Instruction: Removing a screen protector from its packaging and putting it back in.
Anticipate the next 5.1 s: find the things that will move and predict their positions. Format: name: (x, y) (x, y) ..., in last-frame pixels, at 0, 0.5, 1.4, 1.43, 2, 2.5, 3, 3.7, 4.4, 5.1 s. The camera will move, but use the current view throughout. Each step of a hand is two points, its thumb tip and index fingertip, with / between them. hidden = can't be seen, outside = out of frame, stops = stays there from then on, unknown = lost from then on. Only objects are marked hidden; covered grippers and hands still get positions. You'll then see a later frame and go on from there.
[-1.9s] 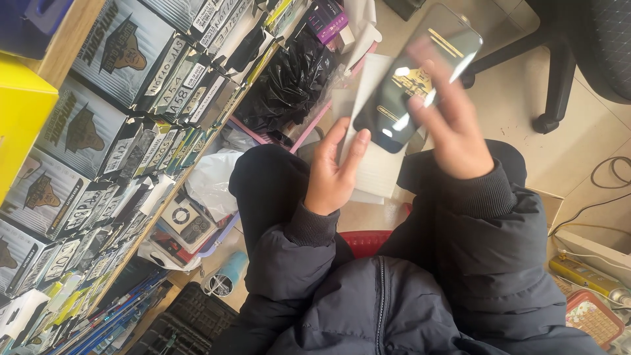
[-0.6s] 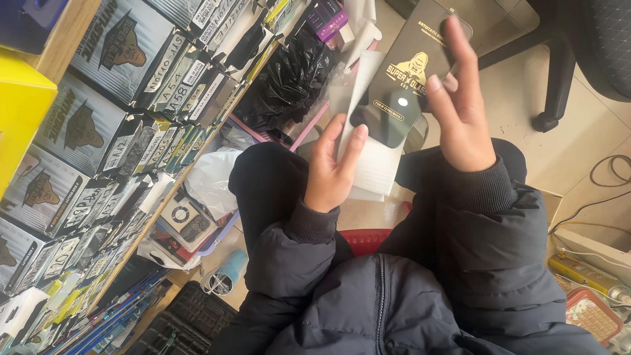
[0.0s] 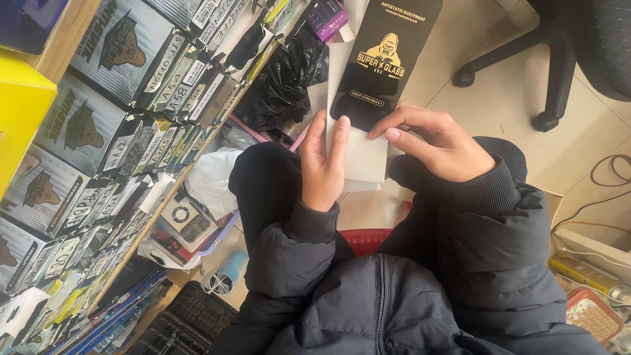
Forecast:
black screen protector with gold logo: (385, 57) (415, 76) (406, 66) (408, 69) (410, 67) (416, 78) (420, 86) (414, 80) (405, 72) (395, 69)
white foam sleeve: (361, 143) (375, 149) (368, 144) (368, 144) (369, 145) (376, 150) (380, 155) (376, 150) (372, 147) (367, 147)
left hand: (343, 122)/(345, 132) (365, 132)/(362, 148) (357, 129)/(359, 130) (358, 129)/(359, 135) (360, 129)/(364, 126) (366, 132)/(363, 145) (371, 134)/(365, 147) (365, 132)/(361, 146) (359, 130)/(358, 137) (350, 125)/(351, 137)
right hand: (389, 133)/(371, 138) (434, 84)/(467, 22) (379, 142)/(354, 120) (382, 136)/(359, 114) (377, 139)/(352, 120) (403, 105)/(393, 75) (441, 73)/(455, 24) (428, 80)/(431, 34) (404, 105)/(386, 77) (400, 110)/(383, 82)

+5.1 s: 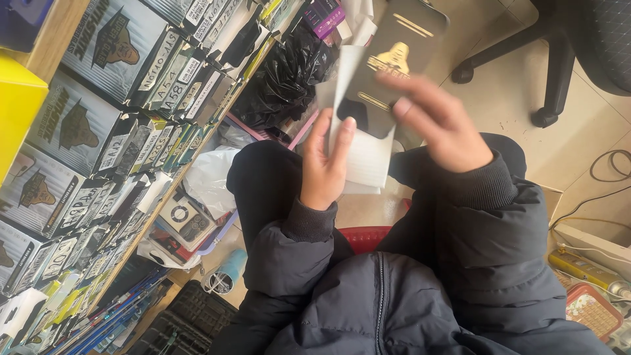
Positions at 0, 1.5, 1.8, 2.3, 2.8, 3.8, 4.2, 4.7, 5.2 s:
black screen protector with gold logo: (392, 65) (403, 73) (391, 66) (395, 68) (392, 68) (399, 70) (410, 76) (411, 75) (406, 70)
left hand: (348, 122)/(349, 134) (356, 126)/(355, 136) (346, 121)/(347, 135) (350, 121)/(346, 138) (348, 119)/(348, 134) (354, 124)/(353, 133) (362, 129)/(359, 141) (363, 128)/(359, 141) (356, 127)/(361, 131)
right hand: (398, 106)/(381, 78) (419, 84)/(425, 34) (388, 118)/(368, 103) (398, 104)/(382, 81) (396, 108)/(379, 77) (398, 111)/(379, 79) (413, 88)/(413, 41) (407, 95)/(398, 56) (379, 136)/(352, 121)

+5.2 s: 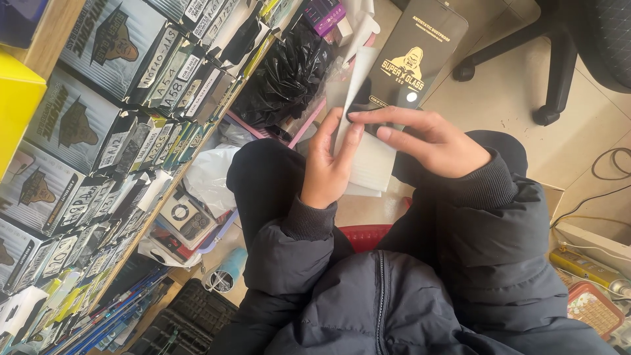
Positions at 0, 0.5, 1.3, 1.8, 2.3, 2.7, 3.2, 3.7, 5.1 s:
black screen protector with gold logo: (407, 67) (421, 84) (418, 79) (413, 74) (403, 68) (405, 72) (402, 67) (402, 71) (397, 71)
white foam sleeve: (369, 144) (380, 154) (378, 153) (375, 148) (369, 146) (371, 148) stops
left hand: (357, 124)/(362, 129) (370, 131)/(364, 143) (370, 130)/(357, 145) (365, 128)/(360, 141) (356, 124)/(357, 127) (360, 126)/(356, 139) (360, 125)/(359, 131) (361, 124)/(357, 141) (364, 124)/(361, 138)
right hand: (379, 134)/(353, 119) (433, 70)/(440, 22) (422, 78)/(422, 34) (403, 96)/(386, 71) (385, 126)/(362, 111) (409, 88)/(401, 56) (414, 87)/(445, 28) (414, 88)/(425, 44) (412, 90)/(413, 50)

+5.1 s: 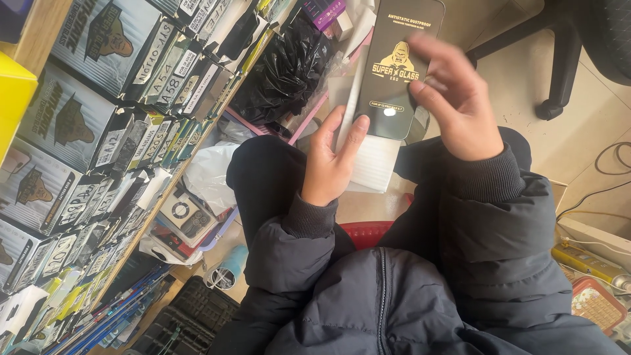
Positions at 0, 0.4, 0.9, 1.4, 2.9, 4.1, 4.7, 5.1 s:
left hand: (364, 120)/(361, 134) (362, 118)/(357, 131) (366, 121)/(357, 138) (365, 119)/(355, 140) (365, 118)/(359, 135) (361, 118)/(362, 127) (365, 122)/(358, 139) (379, 128)/(379, 122)
right hand: (413, 84)/(414, 42) (409, 86)/(417, 32) (429, 69)/(429, 62) (429, 70)/(433, 64) (427, 71)/(431, 64) (382, 124)/(355, 112) (402, 93)/(392, 54) (412, 82)/(409, 67)

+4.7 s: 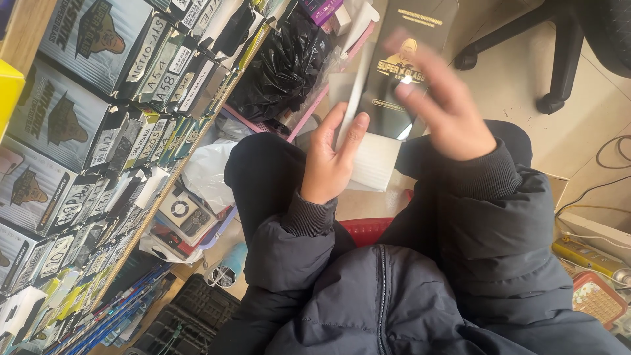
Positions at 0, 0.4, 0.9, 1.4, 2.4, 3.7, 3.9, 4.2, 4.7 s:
black screen protector with gold logo: (404, 63) (405, 62) (420, 58) (469, 31) (418, 59) hidden hidden hidden hidden
white foam sleeve: (375, 144) (379, 146) (376, 148) (386, 156) (381, 153) (470, 111) (575, 135) (511, 206) (461, 216)
white foam sleeve: hidden (347, 95) (351, 84) (361, 98) (349, 96) (373, 129) (382, 129) (383, 127) (375, 132)
left hand: (364, 118)/(357, 136) (378, 124)/(378, 118) (356, 115)/(369, 120) (379, 127)/(363, 145) (367, 119)/(361, 140) (366, 117)/(385, 121) (376, 115)/(392, 124) (379, 115)/(392, 122) (373, 120)/(388, 115)
right hand: (401, 88)/(391, 48) (412, 77)/(409, 61) (437, 57)/(445, 71) (478, 40)/outside (420, 75)/(420, 47) (532, 86)/(535, 71) (599, 162)/(617, 162) (539, 221)/(542, 229) (474, 225)/(477, 224)

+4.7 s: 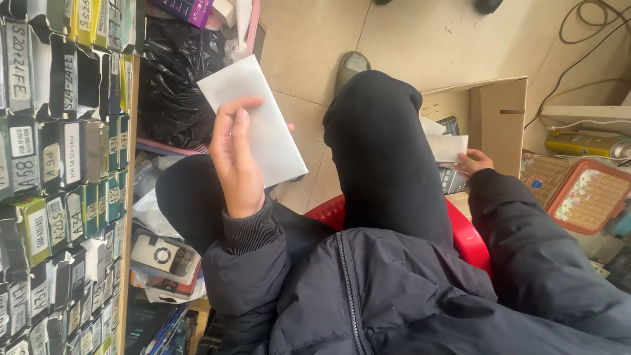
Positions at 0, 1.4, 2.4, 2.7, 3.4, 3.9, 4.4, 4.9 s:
white foam sleeve: (255, 122) (250, 117) (238, 118) (244, 140) (243, 142) stops
black screen protector with gold logo: hidden hidden (309, 2) (257, 47) (222, 59) (227, 59) (228, 63) (229, 64)
left hand: (244, 112)/(264, 98) (234, 122)/(240, 103) (219, 123)/(238, 113) (225, 127)/(226, 153) (220, 126)/(231, 136) (222, 125)/(234, 129) (222, 126)/(230, 142) (222, 126)/(227, 144)
right hand: (459, 154)/(462, 151) (254, 59)/(261, 79) (329, 13)/outside (261, 24)/(268, 39) (229, 53)/outside (233, 59)/outside (236, 63)/(212, 5) (236, 61)/(214, 7)

